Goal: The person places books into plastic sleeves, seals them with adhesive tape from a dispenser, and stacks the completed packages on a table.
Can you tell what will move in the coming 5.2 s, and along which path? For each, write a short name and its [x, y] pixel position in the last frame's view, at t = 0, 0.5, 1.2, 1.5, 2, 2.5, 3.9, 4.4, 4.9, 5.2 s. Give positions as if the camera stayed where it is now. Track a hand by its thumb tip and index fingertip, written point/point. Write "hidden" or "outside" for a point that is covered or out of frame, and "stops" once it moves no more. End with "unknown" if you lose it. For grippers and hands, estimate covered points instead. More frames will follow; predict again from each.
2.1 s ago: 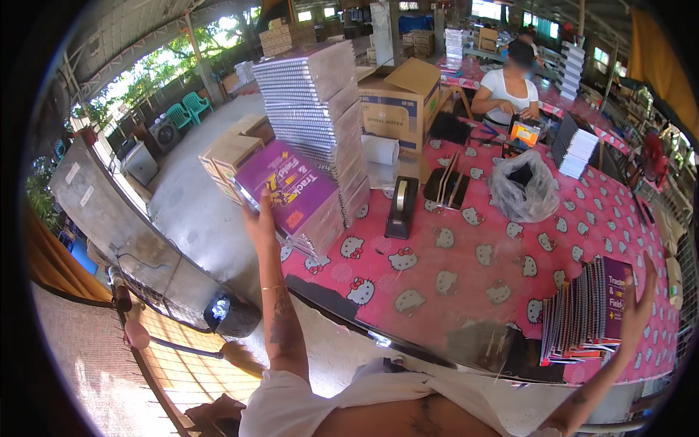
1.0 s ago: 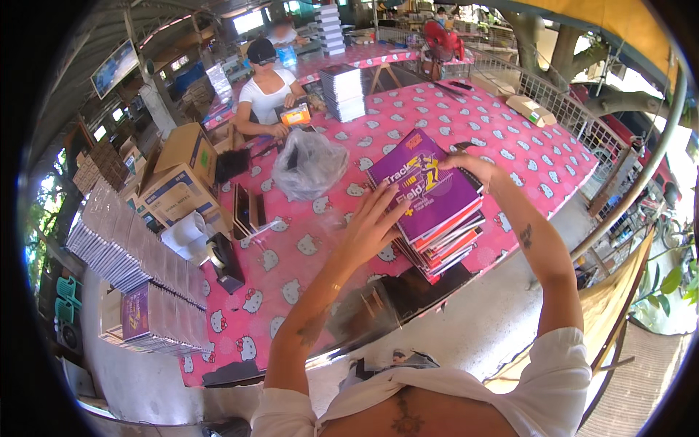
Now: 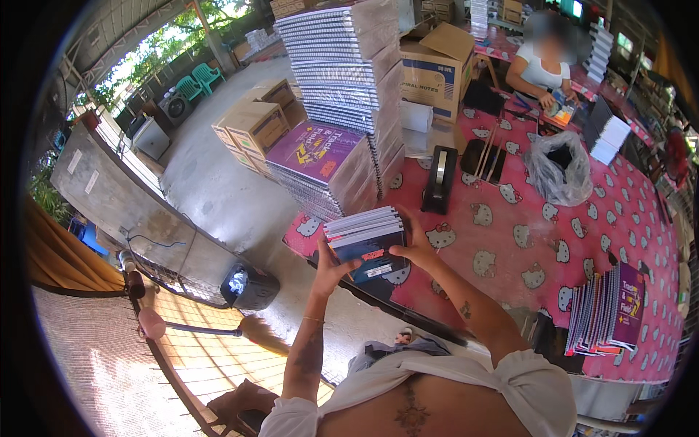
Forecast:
bundle of purple spiral notebooks: [367, 243] [374, 243] [376, 236] [380, 240] [473, 260] [500, 262] [495, 266] [499, 262] stops
clear plastic sleeve: hidden hidden hidden hidden [577, 297] [577, 297] [583, 234] [595, 252] [578, 264] [583, 265]
left hand: [359, 256]/[334, 227] [363, 261]/[343, 219] [385, 266]/[375, 213] [376, 259]/[362, 223] [466, 252]/[453, 247] [488, 254]/[465, 255] [509, 212]/[508, 209] [519, 209]/[515, 206] [508, 266]/[511, 259] [506, 263]/[510, 256]
right hand: [387, 250]/[398, 206] [382, 257]/[393, 213] [374, 259]/[383, 220] [380, 256]/[388, 215] [505, 279]/[504, 268] [532, 276]/[533, 281] [475, 301]/[489, 278] [477, 299]/[490, 276] [478, 293]/[491, 273] [492, 288]/[507, 264]

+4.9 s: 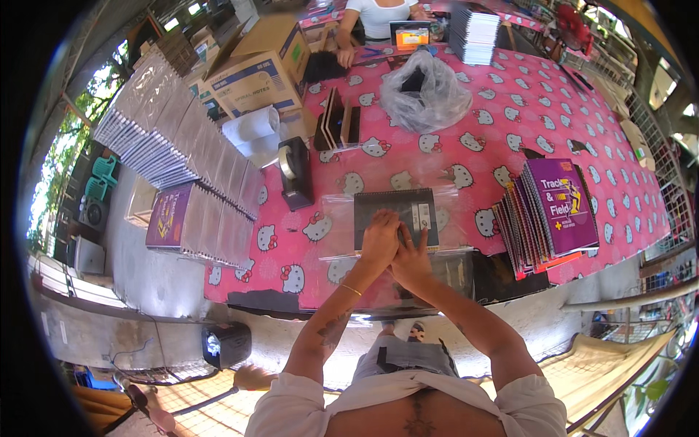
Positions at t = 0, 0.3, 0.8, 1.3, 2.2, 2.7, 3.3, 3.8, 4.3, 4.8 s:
bundle of purple spiral notebooks: [395, 221] [397, 219] [398, 220] [394, 222] [388, 224] [391, 223] [374, 206] [345, 217] [349, 218] [374, 209]
clear plastic sleeve: [395, 224] [399, 225] [365, 224] [351, 218] [411, 214] [433, 212] [374, 212] hidden [50, 268] [226, 232]
left hand: [397, 225]/[398, 216] [394, 224]/[396, 214] [366, 237]/[357, 222] [292, 201]/[295, 202] [355, 222]/[354, 223] [387, 232]/[368, 236] [339, 218]/[340, 204] [279, 193]/[278, 189] [301, 190]/[304, 179] [345, 180]/[349, 173]
right hand: [383, 264]/[384, 240] [394, 254]/[396, 223] [409, 256]/[407, 229] [408, 260]/[407, 233] [400, 262]/[398, 235] [398, 242]/[399, 221] [416, 164]/[410, 181] [354, 212]/[347, 196] [321, 212]/[325, 191] [407, 213]/[406, 177]

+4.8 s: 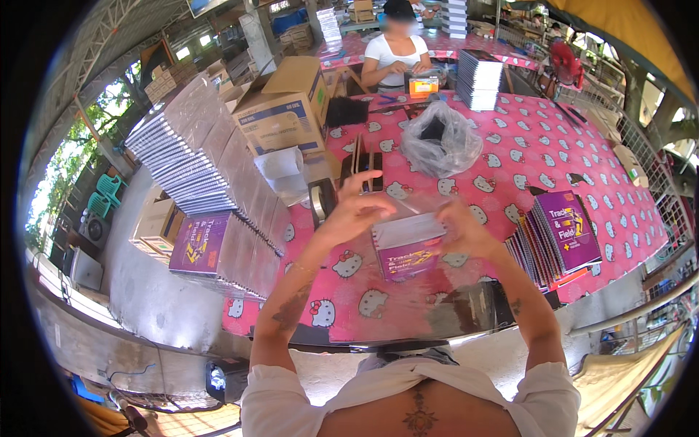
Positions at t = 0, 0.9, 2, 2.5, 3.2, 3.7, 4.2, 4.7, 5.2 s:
bundle of purple spiral notebooks: [410, 245] [407, 247] [409, 249] [405, 249] [411, 249] [410, 243] [408, 252] [398, 259] [410, 258]
clear plastic sleeve: [410, 235] [406, 241] [409, 242] [406, 242] [411, 249] [411, 234] [408, 244] [397, 252] [410, 249]
left hand: [387, 218]/[390, 212] [385, 250]/[384, 220] [320, 228]/[322, 230] [395, 220]/[395, 211] [421, 244]/[407, 207] [379, 263]/[361, 240] [309, 229]/[306, 232] [308, 240]/[306, 242] [378, 227]/[382, 220]
right hand: [439, 247]/[437, 216] [423, 247]/[409, 219] [417, 224]/[419, 213] [413, 226]/[413, 210] [401, 314]/[385, 301] [434, 259]/[438, 226] [401, 237]/[406, 219] [386, 254]/[390, 235] [392, 251]/[391, 233]

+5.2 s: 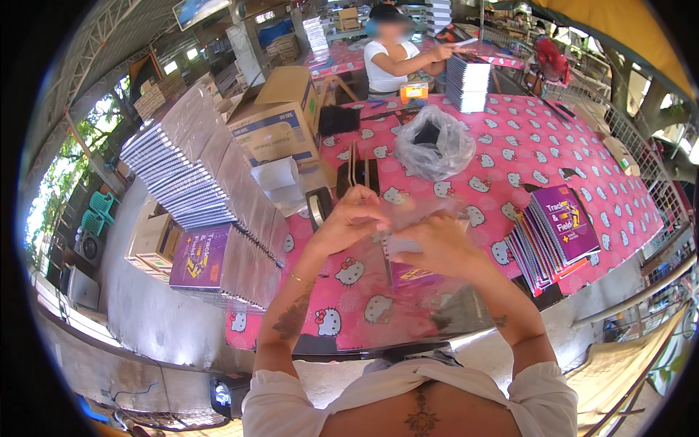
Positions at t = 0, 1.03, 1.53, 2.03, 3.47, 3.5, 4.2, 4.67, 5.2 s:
bundle of purple spiral notebooks: [417, 260] [425, 258] [414, 261] [419, 263] [418, 256] [417, 257] [420, 258] [193, 260] [188, 255]
bundle of purple spiral notebooks: [564, 223] [564, 223] [564, 223] [564, 223] [564, 223] [564, 223] [564, 223] [564, 223] [549, 223]
clear plastic sleeve: [417, 251] [425, 251] [413, 252] [418, 255] [418, 252] [417, 253] [420, 258] [193, 260] [188, 255]
left hand: [383, 231]/[387, 223] [422, 250]/[431, 222] [393, 241]/[397, 228] [406, 260]/[402, 242] [321, 220]/[317, 219] [336, 207]/[331, 203] [398, 277]/[389, 249] [196, 285]/[167, 287] [177, 266]/[163, 282]
right hand: [400, 254]/[397, 236] [424, 213]/[422, 199] [425, 235]/[411, 217] [425, 257]/[419, 215] [430, 230]/[426, 216] [429, 231]/[425, 216] [435, 266]/[445, 236] [549, 213]/[559, 178] [566, 207]/[563, 205]

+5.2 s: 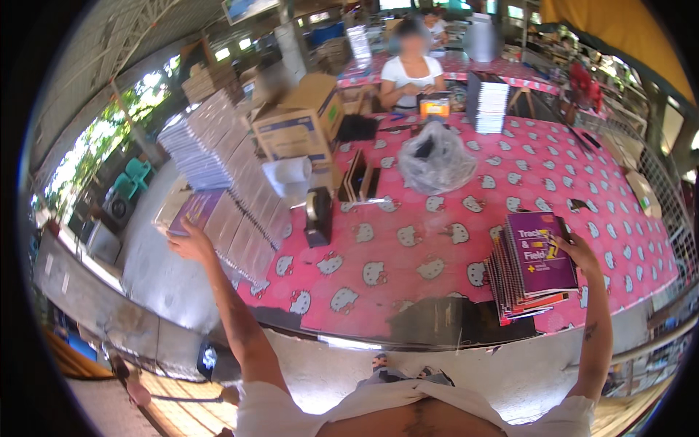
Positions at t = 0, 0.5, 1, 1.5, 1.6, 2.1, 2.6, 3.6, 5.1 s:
bundle of purple spiral notebooks: [541, 253] [540, 253] [396, 262] [267, 287] [264, 288] [267, 286] [253, 280] [379, 271] [401, 262]
clear plastic sleeve: hidden hidden hidden hidden hidden hidden hidden [386, 290] [399, 279]
left hand: [186, 221]/[172, 231] [503, 279]/[533, 252] [383, 294]/[356, 256] [270, 308]/[252, 287] [262, 309]/[245, 287] [264, 303]/[246, 281] [274, 287]/[246, 254] [355, 262]/[357, 263] [342, 278]/[340, 275]
right hand: [558, 239]/[559, 237] [559, 233]/[551, 231] [467, 212]/[416, 210] [281, 297]/[283, 260] [279, 301]/[282, 264] [272, 294]/[281, 259] [270, 296]/[274, 265] [416, 267]/[410, 275] [456, 276]/[458, 271]

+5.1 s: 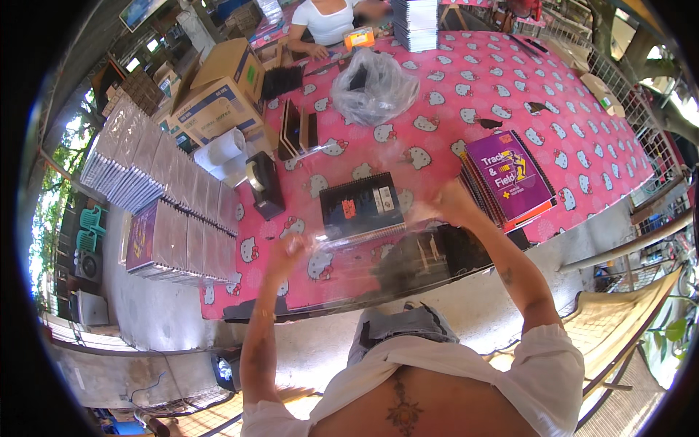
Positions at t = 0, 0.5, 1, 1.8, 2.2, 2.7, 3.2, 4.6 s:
clear plastic sleeve: [366, 227] [367, 219] [371, 211] [365, 207] [362, 208] [364, 208] [365, 204] [360, 211]
left hand: [307, 247]/[304, 244] [299, 180]/[299, 184] [350, 162]/[349, 158] [362, 206]/[362, 202] [358, 210]/[356, 204] [354, 213]/[356, 204] [357, 226]/[355, 206] [354, 205]/[353, 214]
right hand: [424, 206]/[425, 200] [353, 261]/[352, 235] [360, 259]/[355, 236] [357, 251]/[354, 227] [355, 255]/[348, 229] [360, 237]/[361, 217] [379, 241]/[377, 220] [375, 246]/[373, 220]

